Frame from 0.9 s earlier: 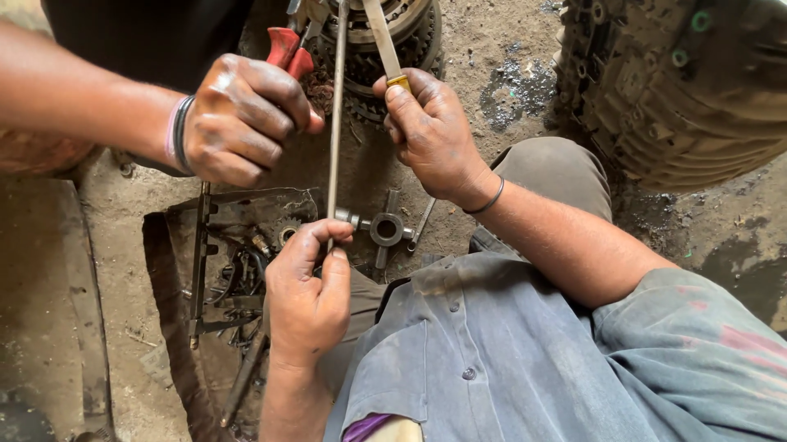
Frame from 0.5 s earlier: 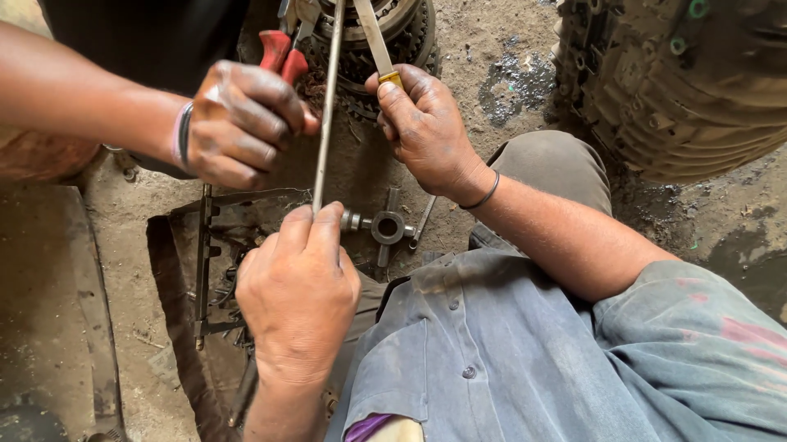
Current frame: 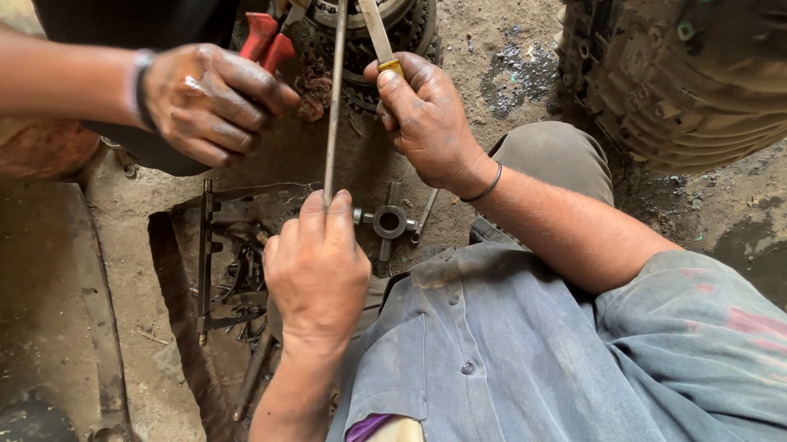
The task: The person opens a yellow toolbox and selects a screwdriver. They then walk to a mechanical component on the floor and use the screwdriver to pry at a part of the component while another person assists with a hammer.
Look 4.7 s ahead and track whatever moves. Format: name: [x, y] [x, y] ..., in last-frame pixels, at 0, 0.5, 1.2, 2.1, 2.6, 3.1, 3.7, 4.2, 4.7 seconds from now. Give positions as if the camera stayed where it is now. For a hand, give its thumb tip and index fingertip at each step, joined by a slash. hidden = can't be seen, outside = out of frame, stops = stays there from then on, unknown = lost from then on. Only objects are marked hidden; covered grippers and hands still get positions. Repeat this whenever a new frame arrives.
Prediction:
long metal screwdriver: [333, 120] [329, 115] [331, 120] [324, 131] [357, 161] [235, 270] hidden hidden [209, 219]
yellow-handled knife: [382, 47] [387, 42] [389, 44] hidden hidden hidden [417, 135] stops
left hand: [340, 219]/[336, 194] [334, 219]/[336, 195] [334, 222]/[326, 175] [301, 218]/[297, 169] [425, 263]/[409, 257] [185, 285]/[199, 272] [226, 361]/[214, 370] [301, 314]/[291, 319] [242, 225]/[221, 220]
right hand: [382, 75]/[365, 76] [385, 67]/[369, 69] [393, 74]/[376, 79] [397, 161]/[389, 117] [322, 203]/[281, 174] [419, 200]/[429, 190] [435, 140]/[431, 124] [455, 110]/[450, 95] [515, 109]/[516, 99]

